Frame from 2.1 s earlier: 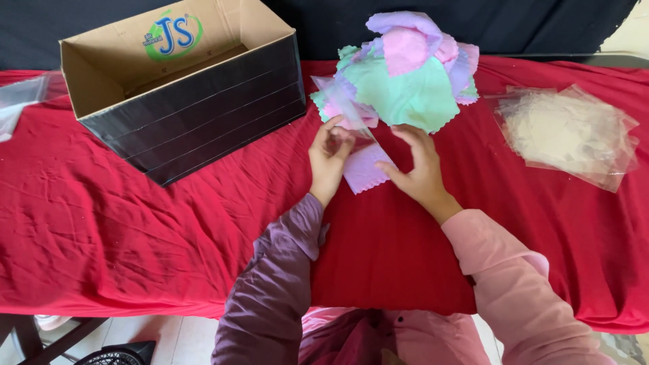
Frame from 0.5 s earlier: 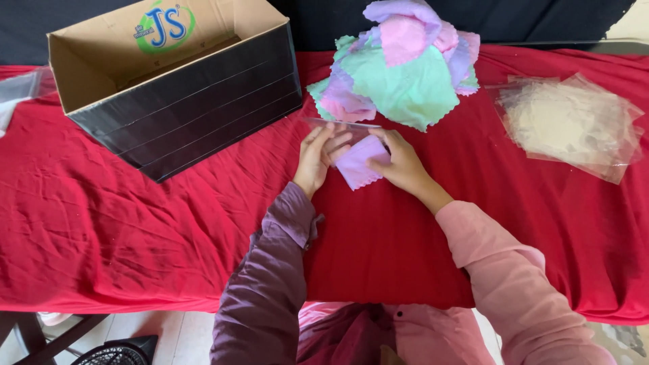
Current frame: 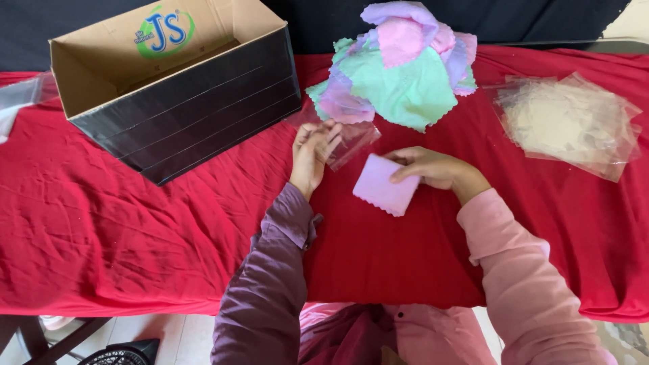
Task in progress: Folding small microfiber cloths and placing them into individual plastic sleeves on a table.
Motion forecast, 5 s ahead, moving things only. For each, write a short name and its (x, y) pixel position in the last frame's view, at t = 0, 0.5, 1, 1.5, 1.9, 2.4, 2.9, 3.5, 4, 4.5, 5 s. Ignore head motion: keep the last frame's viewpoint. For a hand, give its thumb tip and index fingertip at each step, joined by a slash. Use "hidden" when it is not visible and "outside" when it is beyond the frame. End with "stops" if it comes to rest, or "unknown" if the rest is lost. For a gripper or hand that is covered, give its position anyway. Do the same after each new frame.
folded lilac microfiber cloth: (386, 185) (372, 165) (377, 158) (374, 159) (382, 149) (394, 146) (397, 142) (393, 141) (395, 137) (392, 145) (387, 145)
clear plastic sleeve: (335, 134) (333, 128) (337, 127) (348, 130) (348, 131) (351, 130) (356, 128) (351, 130) (352, 128) (347, 124) (342, 120)
left hand: (326, 132)/(320, 131) (324, 126)/(322, 132) (335, 129)/(333, 132) (350, 136)/(349, 128) (354, 138)/(354, 117) (360, 143)/(360, 119) (366, 144)/(361, 115) (363, 139)/(360, 114) (366, 142)/(355, 113) (367, 143)/(354, 109) (365, 141)/(354, 105)
right hand: (388, 181)/(377, 161) (366, 154)/(365, 146) (368, 148)/(373, 141) (369, 151)/(374, 142) (380, 142)/(398, 116) (376, 147)/(427, 100) (380, 142)/(428, 104) (389, 135)/(427, 102) (374, 151)/(433, 96) (372, 141)/(391, 124) (397, 128)/(381, 126)

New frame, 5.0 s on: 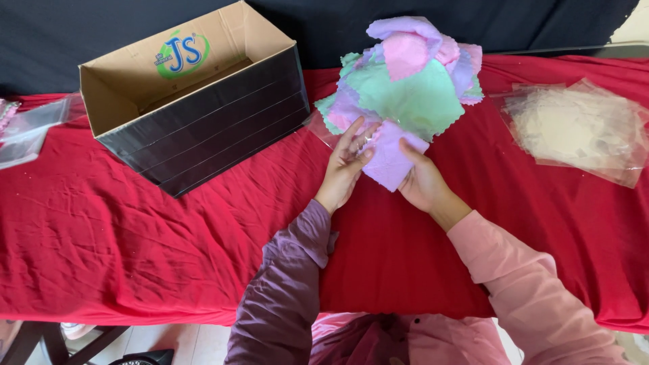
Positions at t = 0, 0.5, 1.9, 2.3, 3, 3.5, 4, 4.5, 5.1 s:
folded lilac microfiber cloth: (392, 155) (393, 160) (401, 151) (389, 159) (376, 148) (371, 150) (372, 144) (362, 139) (370, 136)
clear plastic sleeve: (348, 132) (348, 129) (354, 119) (345, 133) (343, 121) (338, 120) (352, 131) (347, 123) (368, 139)
left hand: (371, 152)/(360, 117) (373, 154)/(363, 118) (380, 155)/(376, 124) (371, 152)/(369, 127) (372, 146)/(364, 124) (363, 146)/(361, 128) (377, 155)/(375, 140) (363, 144)/(364, 135) (385, 162)/(387, 151)
right hand: (402, 138)/(387, 136) (389, 152)/(390, 140) (394, 148)/(390, 134) (376, 157)/(380, 149) (393, 149)/(384, 150) (404, 142)/(378, 145) (411, 139)/(379, 140) (388, 153)/(371, 141) (394, 152)/(382, 144)

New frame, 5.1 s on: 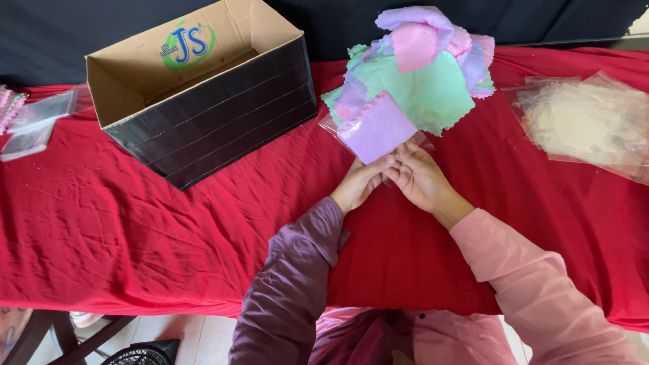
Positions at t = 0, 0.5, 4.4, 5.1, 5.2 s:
folded lilac microfiber cloth: (376, 129) (376, 129) (336, 111) (392, 115) (409, 123)
clear plastic sleeve: (374, 132) (375, 132) (349, 114) (412, 101) (420, 104)
left hand: (391, 156)/(393, 144) (372, 138)/(380, 134) (343, 125)/(356, 113) (382, 155)/(369, 122) (366, 147)/(366, 123)
right hand: (400, 146)/(389, 138) (399, 144)/(384, 131) (466, 334)/(446, 307) (428, 110)/(421, 110) (445, 105)/(437, 106)

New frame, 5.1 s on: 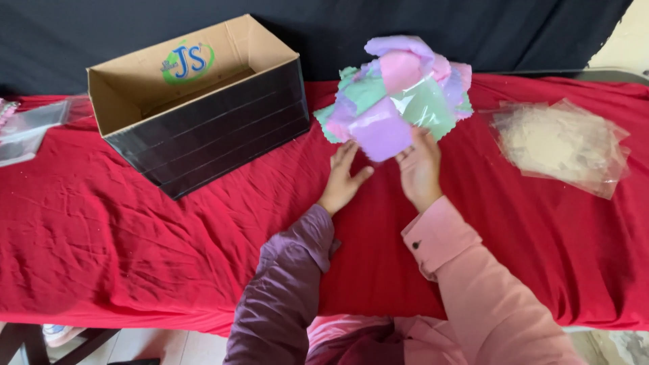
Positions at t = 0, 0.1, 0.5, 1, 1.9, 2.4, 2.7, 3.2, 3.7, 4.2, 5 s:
folded lilac microfiber cloth: (381, 131) (397, 138) (373, 164) (371, 171) (377, 168) (378, 165) (371, 161) (365, 155) (363, 160) (365, 160) (354, 139)
clear plastic sleeve: (400, 119) (407, 122) (375, 146) (371, 154) (379, 152) (380, 149) (370, 141) (358, 139) (363, 140) (365, 145) (367, 126)
left hand: (371, 168)/(359, 137) (356, 161)/(357, 138) (356, 149)/(359, 140) (353, 147)/(357, 147) (346, 153)/(353, 161) (345, 150)/(352, 158) (337, 148)/(345, 157) (343, 155)/(358, 155) (342, 146)/(343, 141) (347, 149)/(349, 144) (351, 156)/(342, 146)
right hand: (414, 127)/(408, 127) (430, 123)/(423, 124) (385, 145)/(385, 143) (388, 142)/(382, 137) (410, 140)/(399, 163) (409, 131)/(393, 138) (412, 133)/(401, 137) (357, 170)/(365, 149) (378, 152)/(375, 140) (382, 149)/(380, 145) (380, 152)/(398, 130)

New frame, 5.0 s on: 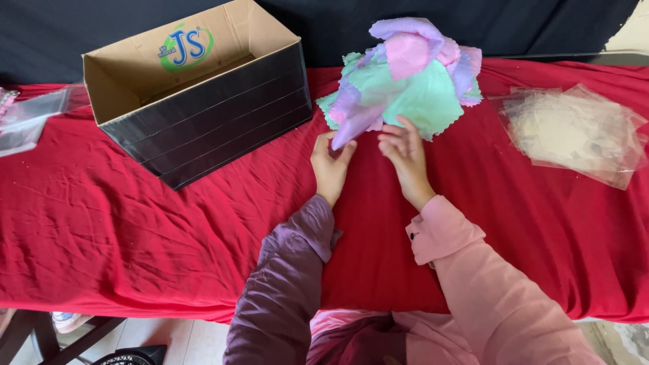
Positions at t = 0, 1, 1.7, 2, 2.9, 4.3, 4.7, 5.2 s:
folded lilac microfiber cloth: (356, 127) (379, 130) (377, 131) (363, 121) (251, 57) hidden hidden hidden
clear plastic sleeve: (369, 114) (386, 110) (383, 110) (364, 100) (234, 51) hidden hidden hidden
pink microfiber cloth: (407, 55) (407, 55) (407, 55) (407, 55) (407, 55) (402, 53) (398, 87) (399, 155)
left hand: (353, 144)/(344, 134) (354, 139)/(355, 142) (354, 139)/(356, 143) (341, 135)/(346, 136) (262, 85)/(264, 80) (317, 130)/(318, 117) (338, 123)/(336, 106) (347, 127)/(356, 116)
right hand: (382, 140)/(401, 117) (387, 133)/(390, 131) (393, 129)/(391, 131) (390, 133)/(389, 131) (388, 134)/(387, 131) (424, 61)/(430, 57) (408, 74)/(404, 65) (407, 122)/(401, 107)

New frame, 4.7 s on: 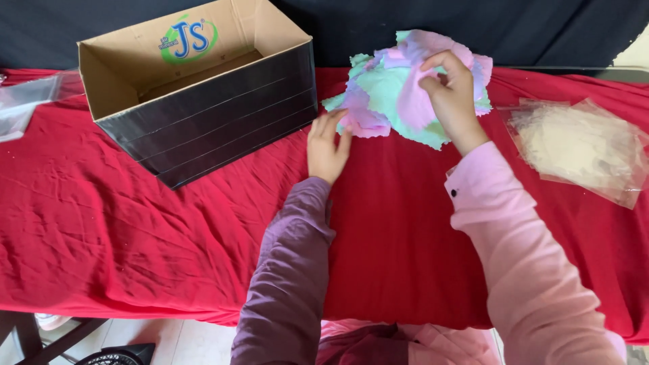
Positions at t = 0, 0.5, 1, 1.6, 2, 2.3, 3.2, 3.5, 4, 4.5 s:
pink microfiber cloth: (417, 97) (418, 169) (397, 166) (372, 175) stops
left hand: (349, 129)/(347, 112) (359, 134)/(369, 124) (318, 135)/(323, 113) (316, 156)/(311, 130) (317, 153)/(309, 121) (373, 172)/(372, 144) (375, 172)/(372, 153) (359, 164)/(351, 147) (341, 159)/(329, 142) (322, 156)/(304, 143)
right hand: (424, 83)/(421, 73) (426, 134)/(420, 119) (450, 132)/(443, 113) (421, 146)/(415, 142) (426, 138)/(420, 128) (398, 159)/(395, 138) (386, 171)/(385, 153) (385, 172)/(386, 151) (391, 166)/(398, 146) (418, 154)/(432, 138)

